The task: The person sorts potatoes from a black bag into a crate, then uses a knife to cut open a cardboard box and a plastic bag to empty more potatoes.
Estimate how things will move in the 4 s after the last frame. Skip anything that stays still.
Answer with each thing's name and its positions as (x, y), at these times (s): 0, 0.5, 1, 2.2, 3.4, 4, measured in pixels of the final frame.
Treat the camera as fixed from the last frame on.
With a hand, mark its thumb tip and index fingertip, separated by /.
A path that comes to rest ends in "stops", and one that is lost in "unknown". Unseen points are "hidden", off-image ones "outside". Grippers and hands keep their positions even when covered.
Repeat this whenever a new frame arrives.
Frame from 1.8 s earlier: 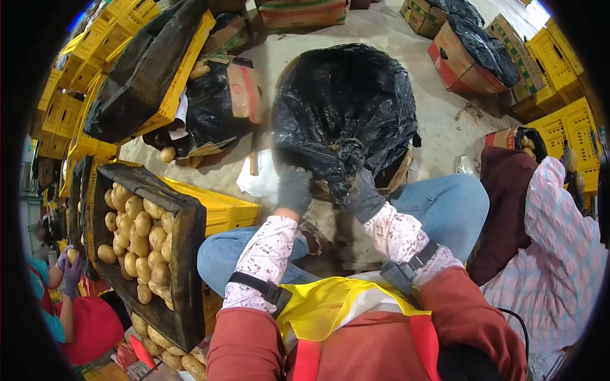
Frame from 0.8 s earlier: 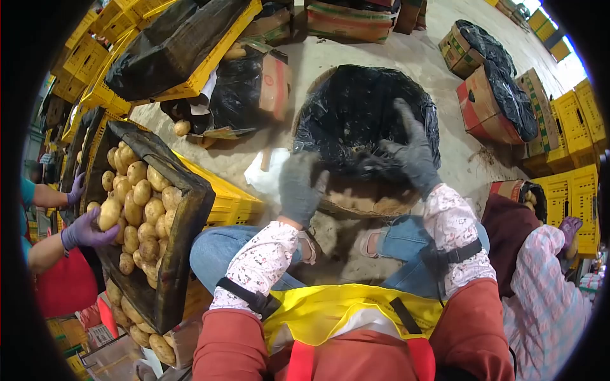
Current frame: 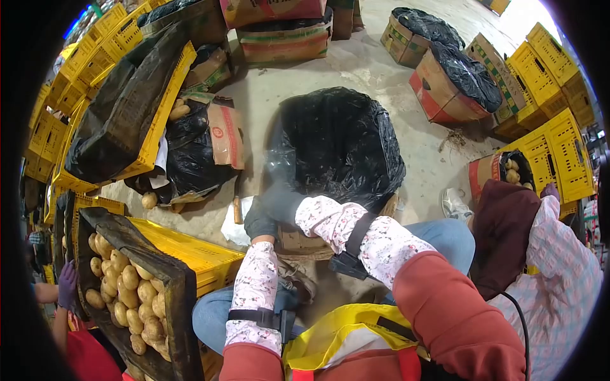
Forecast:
black plastic liner bag: (338, 148) (346, 150) (350, 141) (364, 151) (351, 140) (344, 136)
brown cardboard box with green print: (329, 181) (334, 179) (332, 175) (351, 175) (329, 178) (323, 174)
knife with wooden handle: (237, 198) (237, 198) (236, 199) (236, 197) (250, 177) (253, 149)
left hand: (271, 202)/(263, 195) (277, 205)/(266, 200) (236, 197)/(231, 201) (248, 213)/(243, 201) (254, 198)/(249, 174) (250, 165)/(246, 148)
right hand: (268, 207)/(272, 205) (284, 218)/(282, 217) (308, 184)/(298, 177) (293, 188)/(293, 188) (301, 163)/(301, 152) (276, 143)/(273, 134)

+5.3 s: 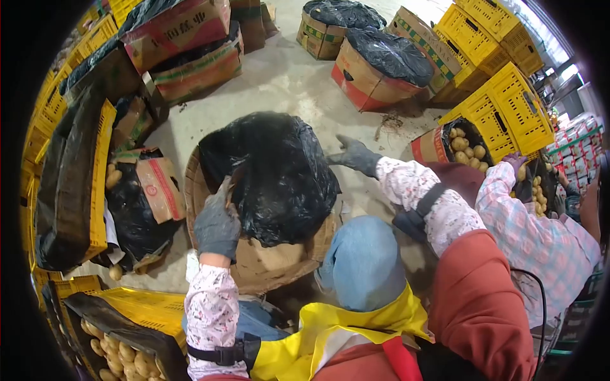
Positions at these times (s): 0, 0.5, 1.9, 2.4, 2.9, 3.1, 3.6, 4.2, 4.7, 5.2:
black plastic liner bag: (272, 176) (280, 174) (260, 190) (259, 183) (260, 182) (263, 180) (262, 164) (253, 166) (256, 182) (250, 235)
brown cardboard box with green print: (259, 210) (259, 210) (255, 218) (256, 214) (255, 215) (256, 216) (237, 206) (226, 209) (227, 220) (218, 252)
knife with wooden handle: (232, 181) (289, 216) (304, 242) (307, 239) (318, 216) hidden hidden hidden hidden (274, 291)
left hand: (230, 205)/(227, 180) (283, 237)/(292, 209) (294, 266)/(301, 240) (301, 274)/(304, 239) (310, 238)/(311, 209) (317, 236)/(312, 211) (345, 229)/(335, 219) (324, 254)/(310, 241) (290, 284)/(286, 265) (276, 314)/(273, 294)
right hand: (324, 159)/(336, 129) (334, 185)/(330, 190) (301, 189)/(302, 168) (307, 191)/(309, 188) (294, 198)/(291, 195) (289, 200)/(287, 194) (275, 195)/(279, 195) (251, 200)/(253, 200) (245, 228)/(249, 225) (261, 280)/(251, 278)

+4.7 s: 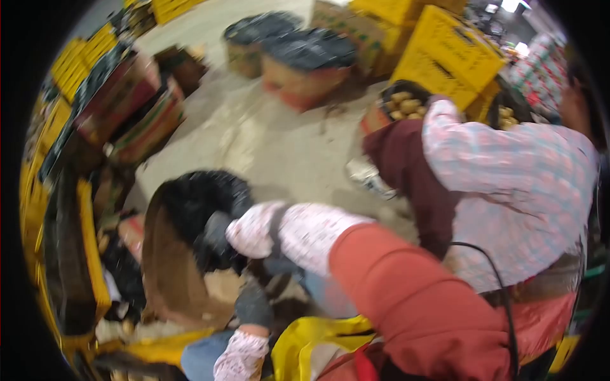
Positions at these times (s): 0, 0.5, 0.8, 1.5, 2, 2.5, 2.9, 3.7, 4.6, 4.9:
black plastic liner bag: (205, 211) (190, 255) (192, 257) (204, 238) (207, 233) (197, 235) (196, 236) (192, 228) (206, 238) (211, 238)
brown cardboard box with green print: (195, 252) (182, 279) (182, 281) (190, 268) (189, 260) (184, 268) (183, 272) (180, 277) (195, 265) (197, 262)
knife with wooden handle: hidden (241, 304) (235, 305) (238, 301) (219, 317) (232, 295) (240, 290) (247, 289) (247, 295) (206, 299)
left hand: (259, 295)/(250, 279) (250, 326)/(241, 307) (245, 325)/(236, 307) (249, 324)/(247, 314) (223, 328)/(219, 313) (236, 314)/(233, 295) (243, 313)/(241, 297) (254, 309)/(250, 294) (253, 315)/(249, 296) (214, 321)/(204, 298)
right hand: (208, 255)/(212, 251) (219, 295)/(211, 295) (223, 292)/(220, 292) (216, 289)/(216, 288) (201, 227)/(201, 225) (252, 225)/(221, 206) (239, 156)/(242, 147) (221, 268)/(216, 268) (197, 215)/(204, 215) (196, 207)/(197, 205)

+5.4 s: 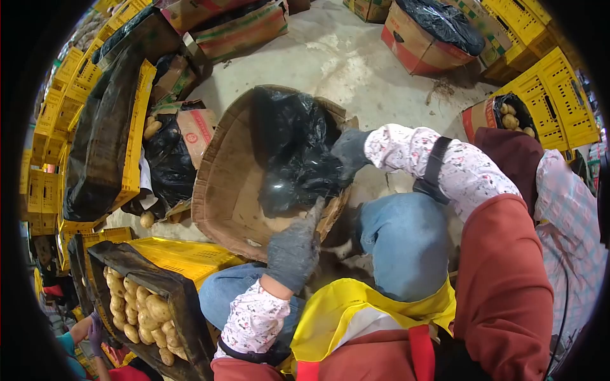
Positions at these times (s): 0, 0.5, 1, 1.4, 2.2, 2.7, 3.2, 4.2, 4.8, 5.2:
black plastic liner bag: (297, 152) (291, 148) (285, 142) (277, 148) (282, 163) (287, 171) (288, 168) (280, 191) (281, 185) (284, 188)
brown cardboard box with green print: (272, 173) (269, 173) (265, 166) (269, 166) (270, 173) (278, 173) (278, 172) (254, 179) stops
knife with wooden handle: (319, 203) (334, 185) (330, 159) (334, 181) (249, 109) (288, 113) (283, 112) (229, 159) (200, 218) (195, 209)
left hand: (314, 237)/(320, 202) (328, 228)/(333, 195) (339, 190)/(329, 160) (335, 208)/(331, 189) (224, 137)/(247, 106) (273, 125)/(284, 112) (264, 115)/(284, 116) (227, 171)/(225, 150) (191, 221)/(203, 213) (191, 215)/(201, 210)
right hand: (348, 177)/(341, 161) (318, 158)/(308, 154) (308, 153)/(307, 147) (286, 148)/(290, 141) (277, 119)/(272, 120) (283, 132)/(276, 130) (276, 138)/(272, 140) (309, 204)/(306, 198) (290, 168)/(278, 147) (281, 193)/(277, 186)

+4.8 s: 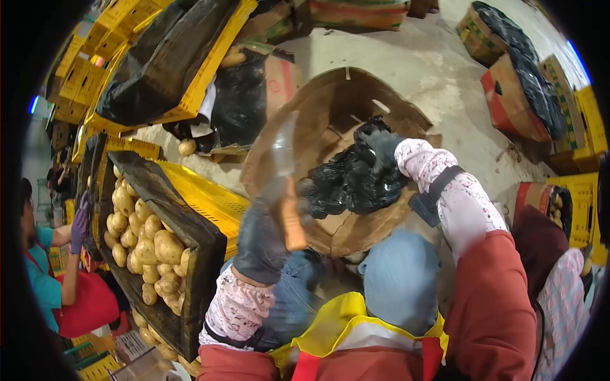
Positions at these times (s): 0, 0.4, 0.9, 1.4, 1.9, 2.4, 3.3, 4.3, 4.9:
black plastic liner bag: (355, 176) (349, 178) (336, 145) (194, 230) outside outside hidden hidden hidden
brown cardboard box with green print: (338, 160) (338, 160) (338, 160) (338, 160) (338, 160) (338, 160) (345, 167) (337, 13) (415, 166)
knife with wooden handle: (287, 181) (286, 169) (219, 179) (132, 290) hidden hidden (182, 367) (206, 191) (323, 207)
left hand: (276, 181)/(292, 177) (281, 174)/(290, 172) (238, 191)/(237, 172) (179, 356)/(116, 264) outside outside outside/(182, 370) (240, 213)/(230, 194) (324, 227)/(308, 195)
right hand: (371, 164)/(367, 139) (343, 182)/(341, 173) (344, 136)/(329, 118) (253, 172)/(226, 123) (212, 374)/(196, 368) (189, 198)/(182, 191) (317, 220)/(323, 214) (445, 81)/(439, 43) (345, 238)/(343, 231)

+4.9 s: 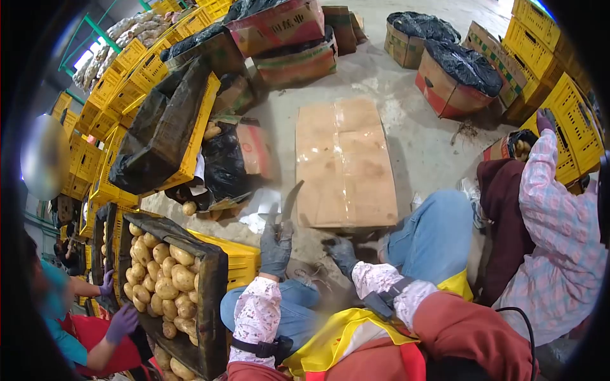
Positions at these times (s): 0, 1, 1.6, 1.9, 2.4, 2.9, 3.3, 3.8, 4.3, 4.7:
brown cardboard box with green print: (343, 164) (342, 152) (340, 160) (338, 163) (336, 165) (331, 162) (332, 175) (331, 177) (340, 176) (347, 177)
knife with wooden handle: (287, 211) (335, 106) (334, 155) (329, 225) (304, 216) (304, 182) (304, 184) (303, 272) (328, 258) (336, 261)
left hand: (291, 225)/(276, 207) (334, 117)/(332, 103) (335, 175)/(334, 150) (335, 242)/(332, 215) (313, 230)/(301, 208) (308, 191)/(301, 184) (308, 195)/(298, 183) (311, 268)/(305, 246) (325, 274)/(329, 258) (327, 281)/(338, 255)
right hand: (325, 246)/(323, 242) (355, 164)/(386, 150) unknown

